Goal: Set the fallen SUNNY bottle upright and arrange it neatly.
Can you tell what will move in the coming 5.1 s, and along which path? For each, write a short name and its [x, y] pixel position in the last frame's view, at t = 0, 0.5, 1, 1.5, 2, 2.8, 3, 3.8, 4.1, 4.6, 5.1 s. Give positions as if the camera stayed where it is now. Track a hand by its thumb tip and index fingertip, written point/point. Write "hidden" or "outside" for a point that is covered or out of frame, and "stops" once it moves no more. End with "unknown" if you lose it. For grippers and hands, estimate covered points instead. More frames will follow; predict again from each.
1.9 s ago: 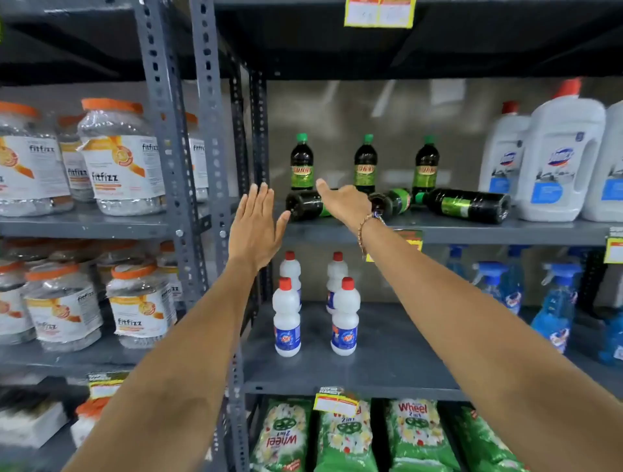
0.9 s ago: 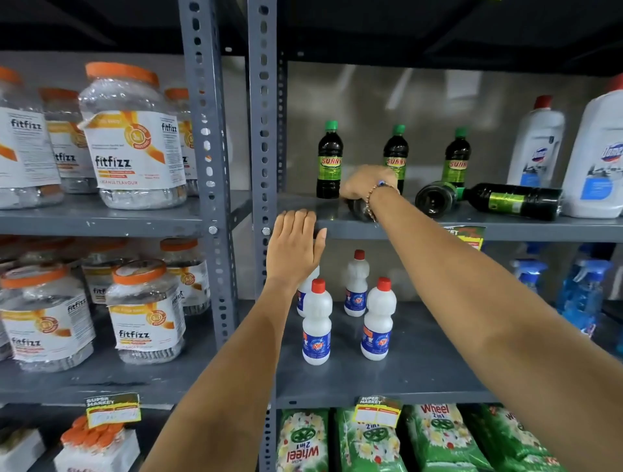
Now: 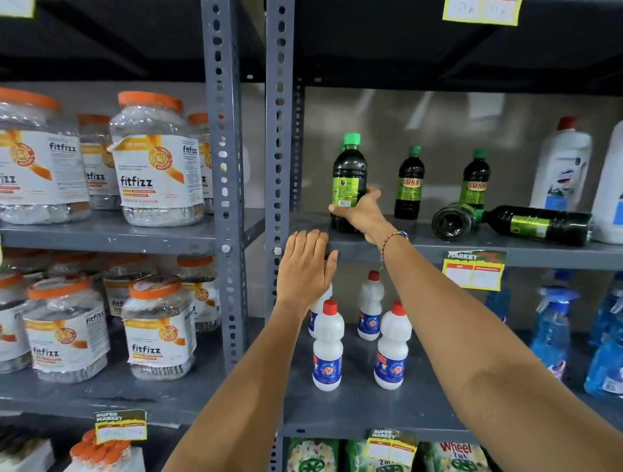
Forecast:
left hand: [331, 249]/[319, 239] [332, 249]/[319, 239] [332, 249]/[319, 238] [331, 249]/[319, 238] [331, 250]/[319, 238] [331, 250]/[319, 238] [331, 249]/[318, 239] [344, 205]/[337, 205] [346, 207]/[335, 202] [350, 209]/[333, 201] [382, 208]/[381, 200]
right hand: [333, 211]/[360, 198] [334, 212]/[367, 200] [333, 216]/[363, 203] [329, 221]/[361, 205] [330, 223]/[358, 208] [329, 222]/[362, 205] [333, 221]/[364, 206] [353, 220]/[354, 213] [355, 222]/[355, 213] [362, 225]/[358, 214] [430, 186]/[453, 195]

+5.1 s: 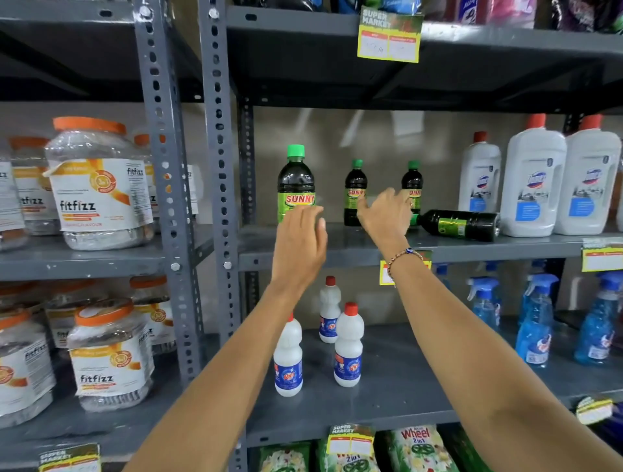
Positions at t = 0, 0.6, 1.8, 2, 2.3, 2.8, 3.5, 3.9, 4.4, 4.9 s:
dark SUNNY bottle with green cap: [396, 227] [405, 227] [376, 197] [376, 197] [376, 197] [375, 197] [372, 197] [376, 195] [371, 198] [378, 198]
left hand: [318, 219]/[317, 212] [354, 255]/[341, 249] [352, 256]/[340, 247] [352, 257]/[340, 247] [352, 256]/[340, 247] [351, 257]/[340, 247] [353, 256]/[341, 247] [358, 250]/[346, 248] [372, 225]/[355, 218] [380, 229]/[365, 215]
right hand: [362, 197]/[384, 204] [401, 220]/[407, 219] [359, 225]/[376, 213] [367, 228]/[386, 213] [369, 220]/[387, 211] [365, 225]/[388, 209] [362, 231]/[381, 216] [368, 227]/[390, 212] [382, 229]/[383, 219] [389, 231]/[386, 221]

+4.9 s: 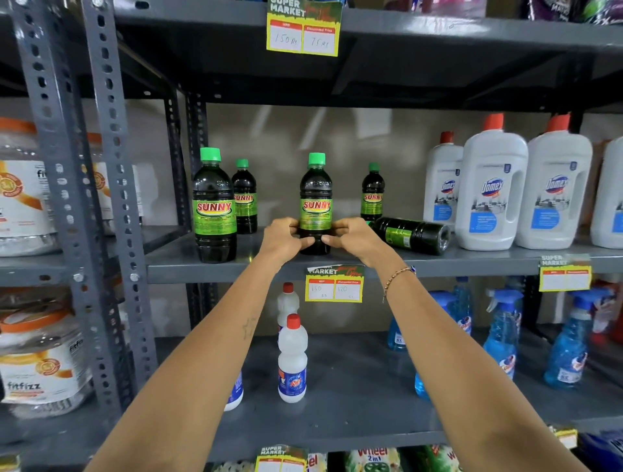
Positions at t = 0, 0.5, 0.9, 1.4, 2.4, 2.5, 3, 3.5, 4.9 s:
dark SUNNY bottle with green cap: [408, 236] [408, 236] [408, 236] [413, 236] [405, 206] [405, 206] [404, 206] [403, 206] [399, 205]
left hand: [312, 240]/[301, 224] [315, 247]/[298, 228] [359, 252]/[353, 244] [377, 268]/[359, 259] [374, 266]/[361, 257] [374, 267]/[362, 258] [374, 269]/[362, 256] [375, 269]/[362, 257] [387, 237]/[383, 238]
right hand: [323, 242]/[325, 230] [328, 247]/[329, 233] [398, 220]/[394, 221] [404, 234]/[425, 231] [382, 229]/[405, 215] [385, 233]/[405, 218] [381, 234]/[405, 219] [382, 237]/[405, 222] [408, 230]/[418, 222]

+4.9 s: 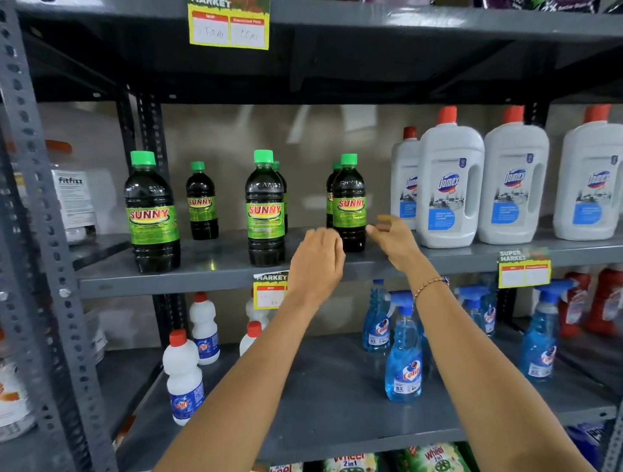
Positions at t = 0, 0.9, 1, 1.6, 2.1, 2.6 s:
left hand: [337, 239]/[335, 240] [353, 241]/[340, 231] [355, 244]/[340, 233] [334, 222]/[326, 216] [253, 245]/[233, 228] [263, 255]/[252, 236]
right hand: [365, 230]/[378, 221] [364, 235]/[365, 228] [366, 238]/[366, 229] [384, 218]/[380, 212] [271, 249]/[281, 236] [278, 255]/[284, 240]

